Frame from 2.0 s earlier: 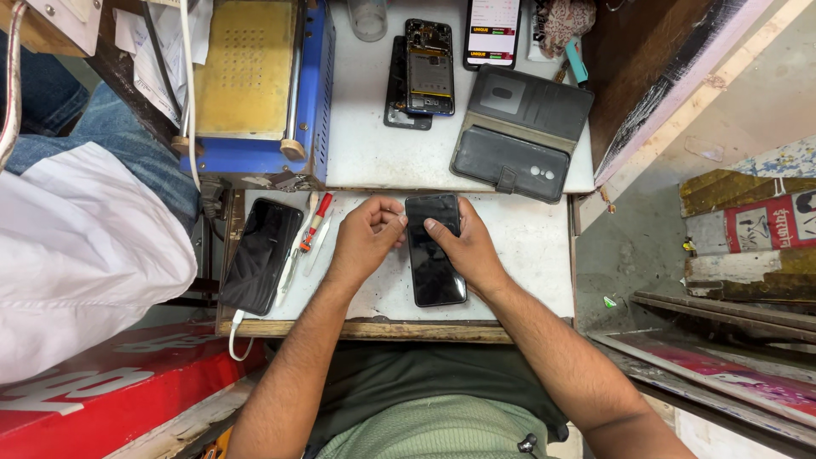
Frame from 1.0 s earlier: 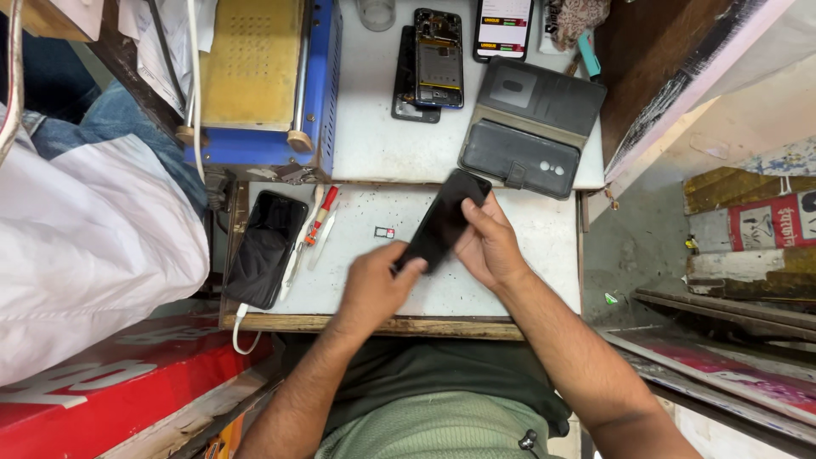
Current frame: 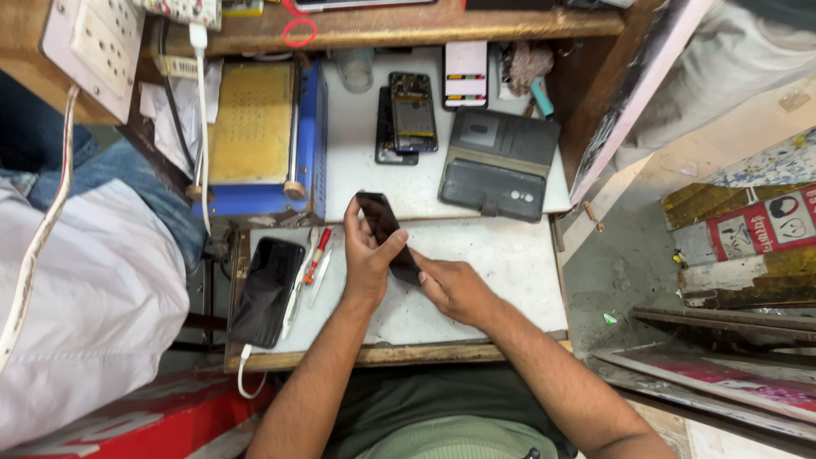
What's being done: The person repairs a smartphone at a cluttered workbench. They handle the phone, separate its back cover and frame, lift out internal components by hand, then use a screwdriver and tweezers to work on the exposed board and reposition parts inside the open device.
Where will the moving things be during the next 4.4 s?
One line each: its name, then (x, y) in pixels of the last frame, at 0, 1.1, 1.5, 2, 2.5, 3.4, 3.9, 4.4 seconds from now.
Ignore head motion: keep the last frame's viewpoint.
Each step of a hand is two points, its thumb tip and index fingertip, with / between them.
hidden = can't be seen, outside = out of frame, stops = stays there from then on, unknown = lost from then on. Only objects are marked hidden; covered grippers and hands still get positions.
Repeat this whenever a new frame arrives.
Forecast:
black smartphone body: (389, 237) (393, 242) (400, 246) (409, 251) (424, 258) (438, 267) (419, 269) (406, 277)
left hand: (403, 231)/(365, 192) (413, 239)/(371, 199) (424, 254)/(378, 201) (437, 272)/(393, 209) (449, 281)/(410, 221) (458, 284)/(428, 232) (387, 245)/(381, 246) (385, 253)/(368, 262)
right hand: (422, 276)/(404, 244) (425, 275)/(419, 258) (510, 243)/(496, 206) (531, 234)/(506, 216) (459, 264)/(434, 240) (453, 263)/(445, 245) (476, 278)/(467, 256) (462, 290)/(452, 279)

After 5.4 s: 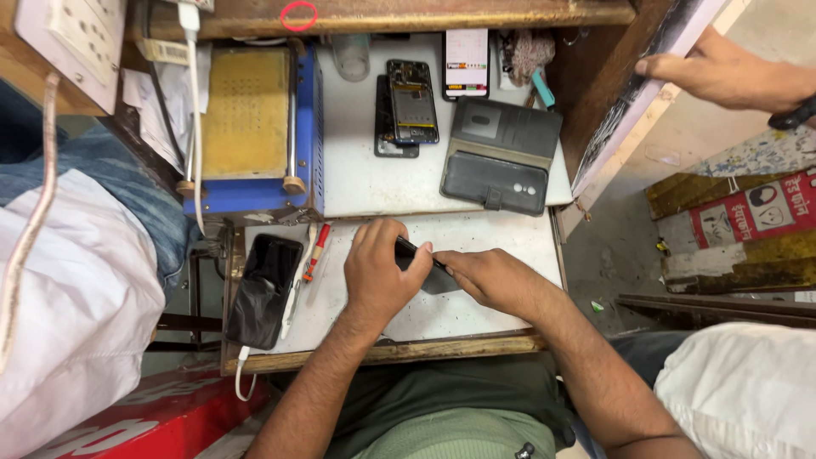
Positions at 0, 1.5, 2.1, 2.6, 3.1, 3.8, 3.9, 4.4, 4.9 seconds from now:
left hand: (426, 247)/(404, 239) (433, 287)/(397, 223) (436, 296)/(400, 226) (434, 296)/(394, 231) (433, 297)/(392, 234) (433, 296)/(398, 234) (433, 296)/(396, 234) (428, 297)/(386, 233) (423, 292)/(398, 228)
right hand: (456, 276)/(439, 257) (463, 238)/(447, 230) (553, 205)/(533, 203) unknown

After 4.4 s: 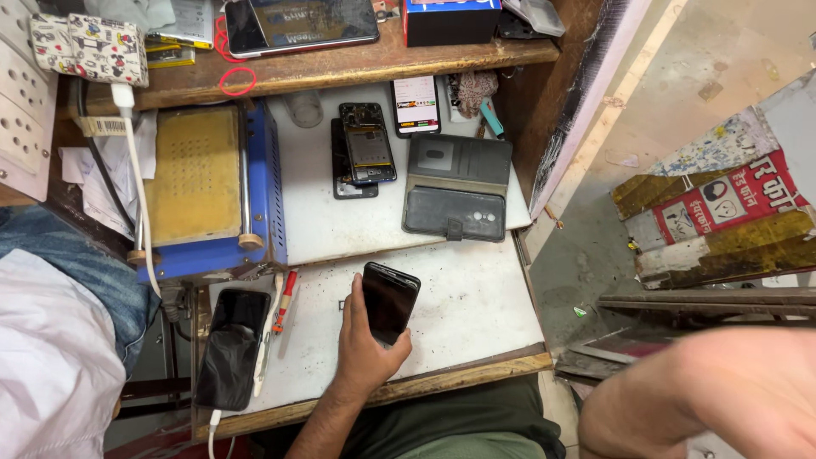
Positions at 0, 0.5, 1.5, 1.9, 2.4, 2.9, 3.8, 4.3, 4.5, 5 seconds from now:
black smartphone body: (389, 301) (390, 291) (368, 293) (369, 294) (370, 296) (352, 293) (389, 295) stops
dark phone back cover: hidden hidden (416, 283) (418, 285) (418, 287) (406, 289) (415, 325) stops
left hand: (403, 332)/(354, 273) (396, 329)/(367, 266) (361, 317)/(376, 290) (364, 317)/(377, 291) (364, 319)/(377, 294) (350, 308)/(362, 280) (369, 298)/(350, 272) (387, 291)/(390, 276) stops
right hand: outside (399, 290)/(398, 237) (434, 264)/(413, 256) (436, 267)/(417, 259) (437, 268)/(416, 261) (413, 276)/(412, 242) (409, 290)/(405, 263) (405, 298)/(401, 268) stops

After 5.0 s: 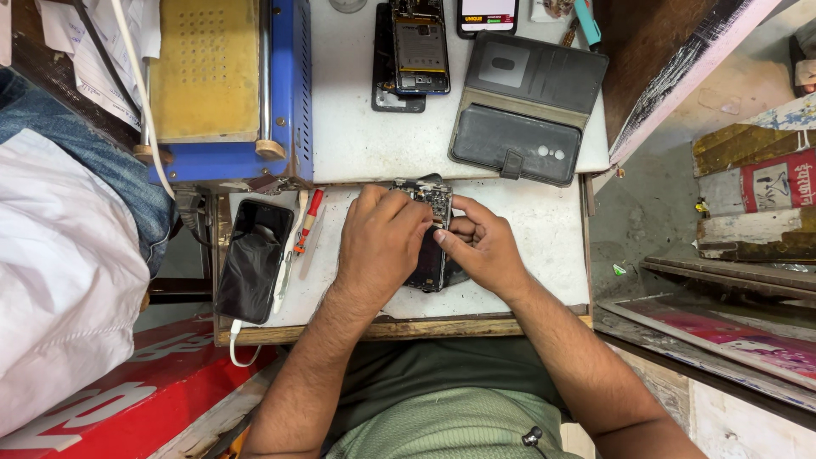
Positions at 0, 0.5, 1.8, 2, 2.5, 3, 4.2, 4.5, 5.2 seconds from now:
black smartphone body: (427, 233) (435, 229) (427, 238) (438, 250) stops
left hand: (426, 224)/(427, 215) (414, 234)/(407, 215) (411, 208)/(403, 204) (427, 221)/(420, 202) (427, 239)/(426, 223) (424, 244)/(425, 228) (430, 238)/(426, 225) (428, 230)/(424, 212) (428, 224)/(424, 212)
right hand: (441, 235)/(440, 200) (457, 234)/(457, 205) (458, 224)/(451, 203) (463, 215)/(443, 222) (467, 215)/(447, 224) (481, 217)/(449, 218) (496, 215)/(450, 213) (490, 221)/(448, 220) (486, 223)/(449, 224)

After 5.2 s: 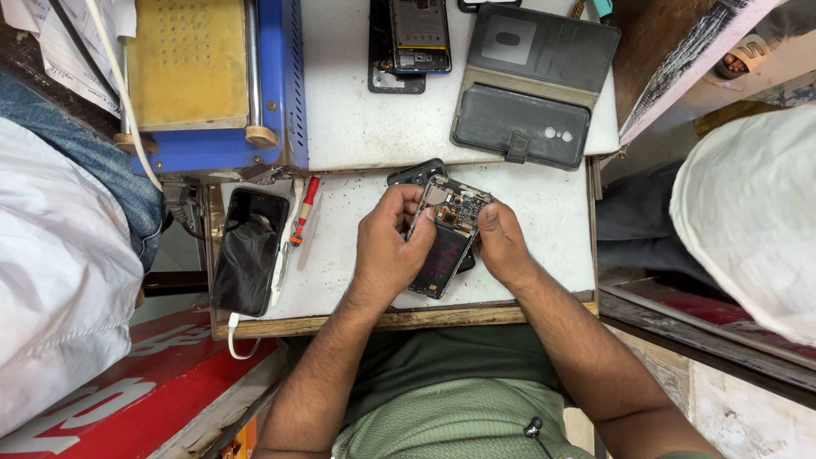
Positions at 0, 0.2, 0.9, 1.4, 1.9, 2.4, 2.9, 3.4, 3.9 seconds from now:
black smartphone body: (444, 237) (444, 238) (444, 241) (483, 228) (466, 231) (453, 229) (437, 213) (425, 225) (419, 227)
dark phone back cover: (414, 176) (414, 176) (414, 176) (414, 176) (420, 206) (377, 141) (384, 127) stops
small SIM card tray: hidden hidden hidden (377, 222) (395, 231) (387, 182) (378, 128) stops
left hand: (430, 211)/(425, 198) (430, 210)/(427, 198) (400, 209)/(410, 198) (379, 230)/(375, 210) (418, 233)/(416, 225) (367, 128)/(355, 121) (397, 241)/(398, 213) (385, 256)/(400, 228) (378, 258)/(395, 230)
right hand: (490, 208)/(451, 209) (491, 203)/(451, 204) (499, 189)/(458, 194) (533, 177)/(486, 180) (521, 178)/(478, 183) (511, 182)/(469, 183) (504, 180)/(463, 189) (491, 197)/(452, 203) (487, 199)/(447, 206)

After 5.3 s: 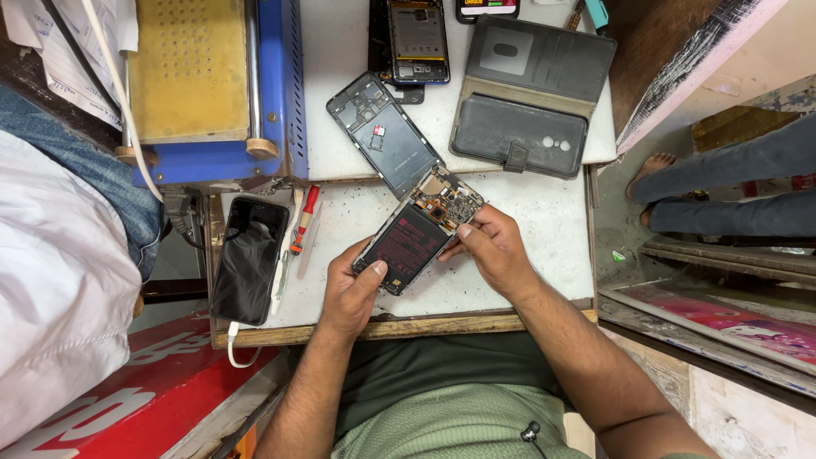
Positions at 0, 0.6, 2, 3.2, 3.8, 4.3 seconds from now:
black smartphone body: (416, 229) (425, 230) (412, 225) (431, 228) stops
left hand: (380, 265)/(393, 237) (396, 269)/(401, 240) (375, 264)/(391, 240) (399, 266)/(407, 241) (403, 266)/(407, 240) (379, 259)/(407, 240)
right hand: (462, 226)/(446, 217) (474, 207)/(450, 212) (476, 210)/(445, 204) (463, 217)/(453, 203) (467, 218)/(458, 206) (466, 209)/(454, 198)

